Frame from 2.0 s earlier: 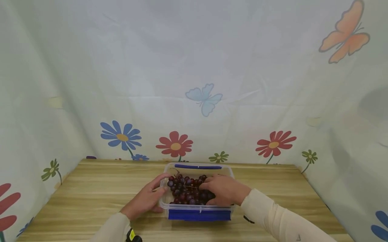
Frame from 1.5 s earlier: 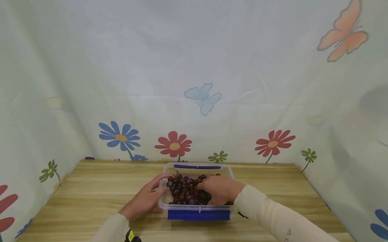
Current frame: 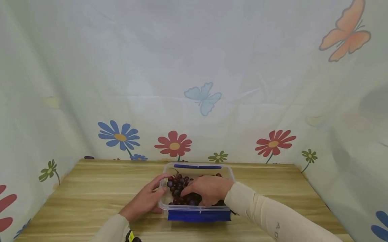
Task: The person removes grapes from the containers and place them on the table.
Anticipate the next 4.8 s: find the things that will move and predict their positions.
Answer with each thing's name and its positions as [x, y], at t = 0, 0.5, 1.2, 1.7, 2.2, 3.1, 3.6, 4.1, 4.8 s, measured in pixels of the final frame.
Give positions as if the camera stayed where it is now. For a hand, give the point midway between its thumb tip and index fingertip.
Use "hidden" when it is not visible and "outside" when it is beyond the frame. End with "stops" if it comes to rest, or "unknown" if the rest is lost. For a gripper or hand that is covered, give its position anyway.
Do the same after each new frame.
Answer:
bunch of dark red grapes: [199, 197] [199, 197] [200, 197] [199, 196] [198, 192] [201, 185] [205, 181] [214, 175] [229, 169]
right hand: [186, 199] [186, 199] [189, 198] [190, 197] [188, 193] [194, 182] [199, 177] [207, 172] [221, 167]

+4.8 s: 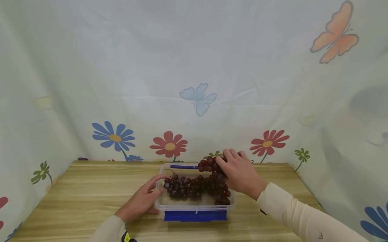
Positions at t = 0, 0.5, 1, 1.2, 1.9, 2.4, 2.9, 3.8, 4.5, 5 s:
bunch of dark red grapes: [224, 169] [233, 170] [241, 168] [245, 169] [256, 171] [258, 174] [259, 176] [258, 183] stops
right hand: [217, 167] [224, 167] [232, 167] [236, 167] [247, 170] [250, 172] [250, 174] [248, 182] stops

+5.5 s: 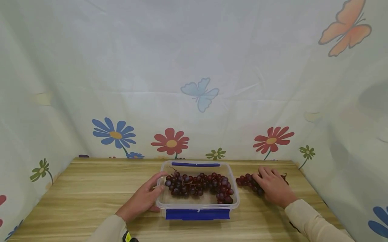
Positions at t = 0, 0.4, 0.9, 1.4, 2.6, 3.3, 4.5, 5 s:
right hand: [253, 180] [254, 181] [254, 181] [247, 183] [227, 170] [210, 170] [183, 179] [177, 185]

